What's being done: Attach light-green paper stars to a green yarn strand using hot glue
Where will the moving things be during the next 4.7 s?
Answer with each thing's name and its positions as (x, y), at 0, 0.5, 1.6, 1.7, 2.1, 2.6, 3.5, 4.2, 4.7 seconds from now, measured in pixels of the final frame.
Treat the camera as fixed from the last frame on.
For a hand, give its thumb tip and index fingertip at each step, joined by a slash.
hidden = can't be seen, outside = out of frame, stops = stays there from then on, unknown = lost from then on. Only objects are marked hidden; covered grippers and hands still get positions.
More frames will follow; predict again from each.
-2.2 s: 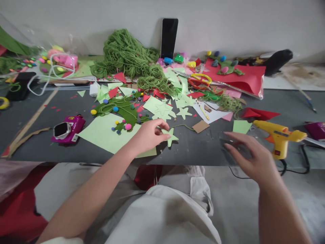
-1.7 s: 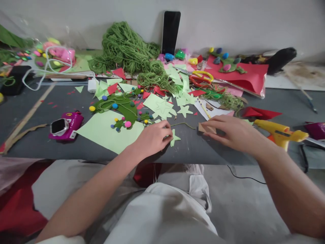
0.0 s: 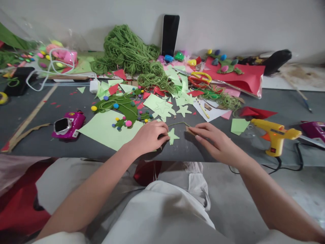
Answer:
light-green paper star: (172, 136) (172, 136) (171, 136) (172, 137) (163, 124) (153, 119) (156, 117) (154, 117) (157, 118)
small brown cardboard piece: (190, 129) (180, 138) (205, 118) stops
left hand: (170, 137)/(166, 140) (169, 137)/(165, 140) (167, 137)/(167, 133) (168, 137)/(170, 132) (159, 126)/(164, 126) (154, 117)/(151, 118) (159, 119)/(155, 115) (155, 117)/(152, 117) (153, 120)/(155, 119)
right hand: (198, 137)/(187, 129) (196, 142)/(178, 139) (191, 135)/(186, 128) (188, 138)/(183, 130) (169, 130)/(166, 126) (171, 108)/(175, 114) (157, 121)/(161, 121) (163, 117)/(165, 113) (161, 121)/(158, 114)

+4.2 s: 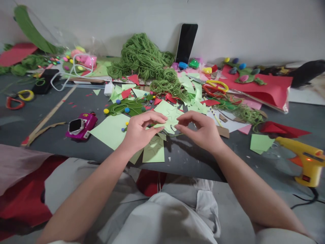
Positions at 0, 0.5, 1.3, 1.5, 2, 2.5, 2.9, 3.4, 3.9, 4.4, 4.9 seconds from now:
light-green paper star: (167, 126) (170, 128) (167, 126) (168, 128) (166, 124) (170, 124) (179, 141) (189, 147) stops
left hand: (167, 127)/(164, 126) (165, 129)/(168, 128) (162, 128)/(165, 126) (163, 130)/(167, 127) (167, 125)/(163, 121) (170, 128)/(166, 129) (180, 141)/(177, 135) (187, 152)/(187, 151) (190, 152)/(188, 150) (188, 150)/(191, 149) (186, 148)/(191, 148)
right hand: (176, 127)/(178, 122) (174, 132)/(172, 123) (180, 128)/(179, 128) (177, 130)/(169, 126) (185, 121)/(182, 113) (173, 125)/(174, 121) (187, 145)/(183, 141) (194, 153)/(190, 154) (195, 152)/(193, 150) stops

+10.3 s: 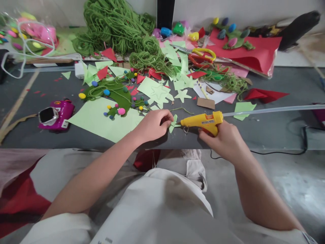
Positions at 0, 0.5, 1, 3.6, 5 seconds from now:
yellow hot glue gun: (206, 122) (205, 121) (204, 122) (291, 117) (291, 117)
small brown cardboard piece: (206, 103) (206, 103) (206, 103) (206, 103) (182, 126)
left hand: (169, 122)/(171, 124) (169, 122)/(171, 124) (170, 122)/(171, 124) (169, 130)/(173, 128) (164, 129)/(171, 124)
right hand: (203, 132)/(209, 133) (205, 133)/(212, 134) (206, 133)/(216, 138) unknown

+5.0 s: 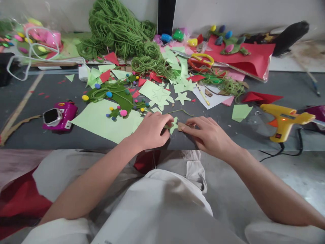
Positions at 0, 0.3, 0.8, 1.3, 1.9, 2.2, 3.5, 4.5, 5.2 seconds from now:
light-green paper star: (174, 125) (174, 125) (173, 126) (174, 125) (173, 125) (174, 125) (174, 126) (150, 105) (151, 102)
small brown cardboard piece: (183, 127) (192, 126) (177, 127) (182, 129) (190, 126) (193, 126) (210, 119) stops
left hand: (165, 130)/(172, 126) (166, 130)/(172, 126) (166, 129)/(173, 125) (164, 129)/(172, 125) (165, 129)/(172, 124) (165, 129)/(172, 125) (170, 126)/(173, 122) (149, 107)/(147, 105) (149, 105)/(147, 103)
right hand: (193, 132)/(181, 130) (200, 133)/(189, 129) (186, 132)/(174, 129) (192, 135)/(181, 130) (188, 132)/(176, 128) (205, 133)/(190, 127) (178, 128)/(176, 122) (152, 105)/(156, 108) (159, 102)/(155, 96)

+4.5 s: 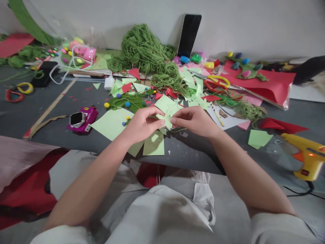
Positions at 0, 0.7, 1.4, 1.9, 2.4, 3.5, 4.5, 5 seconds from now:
left hand: (166, 122)/(163, 119) (166, 120)/(163, 117) (172, 127)/(167, 125) (168, 125)/(163, 123) (170, 127)/(165, 125) (166, 122)/(166, 122) (166, 123)/(166, 120) (165, 120)/(163, 117)
right hand: (170, 121)/(171, 123) (176, 118)/(172, 112) (172, 126)/(174, 127) (180, 111)/(188, 122) (168, 127)/(172, 129) (173, 124)/(171, 118) (171, 121)/(166, 121) (172, 120)/(166, 116)

